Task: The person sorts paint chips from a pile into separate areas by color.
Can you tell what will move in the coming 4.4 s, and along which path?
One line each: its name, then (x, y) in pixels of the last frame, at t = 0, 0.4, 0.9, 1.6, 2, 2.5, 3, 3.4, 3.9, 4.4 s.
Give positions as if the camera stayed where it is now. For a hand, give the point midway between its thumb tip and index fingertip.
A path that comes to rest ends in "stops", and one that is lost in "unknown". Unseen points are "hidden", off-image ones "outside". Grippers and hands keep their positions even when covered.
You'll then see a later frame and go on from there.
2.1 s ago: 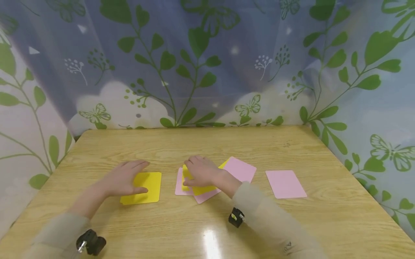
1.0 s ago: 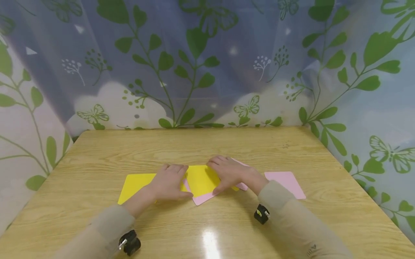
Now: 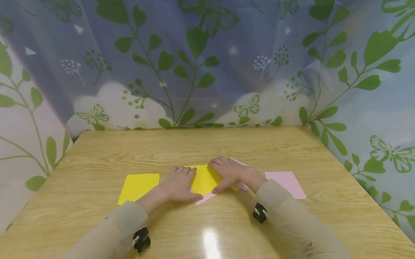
yellow paint chip: (204, 180) (204, 180) (204, 181) (204, 181) (204, 181) (204, 180) (204, 179) (204, 179) (199, 178) (183, 178)
left hand: (200, 179) (200, 181) (200, 182) (199, 184) (198, 185) (198, 186) (201, 179) (202, 179) (197, 177) (182, 178)
right hand: (210, 175) (210, 176) (209, 178) (209, 178) (209, 178) (208, 177) (206, 177) (206, 176) (203, 176) (189, 176)

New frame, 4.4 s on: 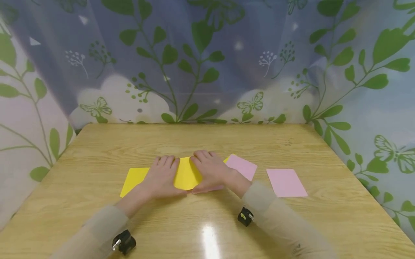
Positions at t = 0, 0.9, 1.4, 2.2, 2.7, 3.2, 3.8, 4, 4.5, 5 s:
yellow paint chip: (186, 173) (163, 176) (151, 181) (140, 183) (142, 182) (143, 183) (143, 186) (148, 188) stops
left hand: (184, 173) (160, 175) (149, 177) (141, 180) (142, 180) (141, 180) (142, 178) (146, 174) (161, 170) (178, 170)
right hand: (192, 172) (171, 175) (159, 176) (150, 180) (151, 182) (151, 182) (151, 179) (157, 174) (180, 166) (203, 164)

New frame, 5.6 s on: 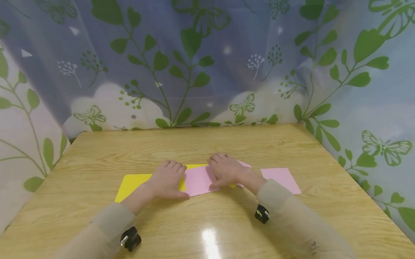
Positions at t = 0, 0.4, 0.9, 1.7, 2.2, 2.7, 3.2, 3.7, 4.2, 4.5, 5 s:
left hand: (189, 179) (193, 182) (194, 180) (195, 179) (195, 178) (195, 177) (194, 180) (196, 179) stops

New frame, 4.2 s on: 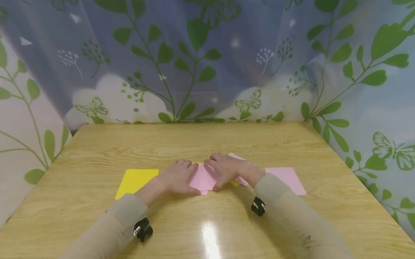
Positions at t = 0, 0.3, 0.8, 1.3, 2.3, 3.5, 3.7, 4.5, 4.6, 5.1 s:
pink paint chip: (204, 177) (204, 177) (205, 177) (205, 175) (222, 172) (260, 172) (268, 172) (287, 179) stops
left hand: (201, 176) (201, 176) (202, 176) (202, 174) (218, 170) (249, 171) (255, 173) (272, 181) stops
right hand: (209, 174) (209, 174) (209, 173) (210, 173) (229, 170) (266, 171) (272, 171) (289, 176) stops

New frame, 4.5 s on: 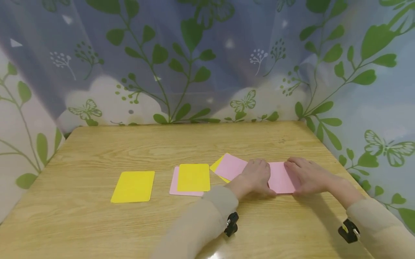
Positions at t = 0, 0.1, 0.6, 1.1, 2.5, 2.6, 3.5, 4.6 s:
left hand: (267, 180) (268, 180) (268, 181) (269, 180) (205, 158) (200, 158) (188, 171) (188, 174)
right hand: (284, 175) (285, 176) (284, 176) (285, 178) (244, 159) (240, 158) (206, 170) (203, 173)

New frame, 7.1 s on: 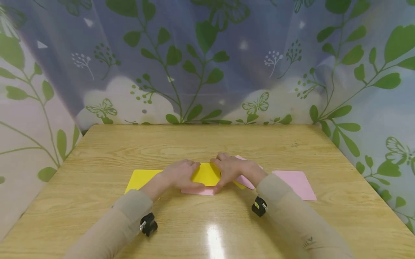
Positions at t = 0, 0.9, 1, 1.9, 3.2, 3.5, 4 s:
yellow paint chip: (206, 174) (205, 176) (205, 176) (206, 177) (198, 171) (191, 171) (174, 173)
left hand: (202, 172) (201, 174) (201, 174) (204, 174) (198, 170) (188, 169) (171, 173)
right hand: (212, 173) (211, 173) (211, 173) (211, 174) (204, 169) (198, 169) (184, 172)

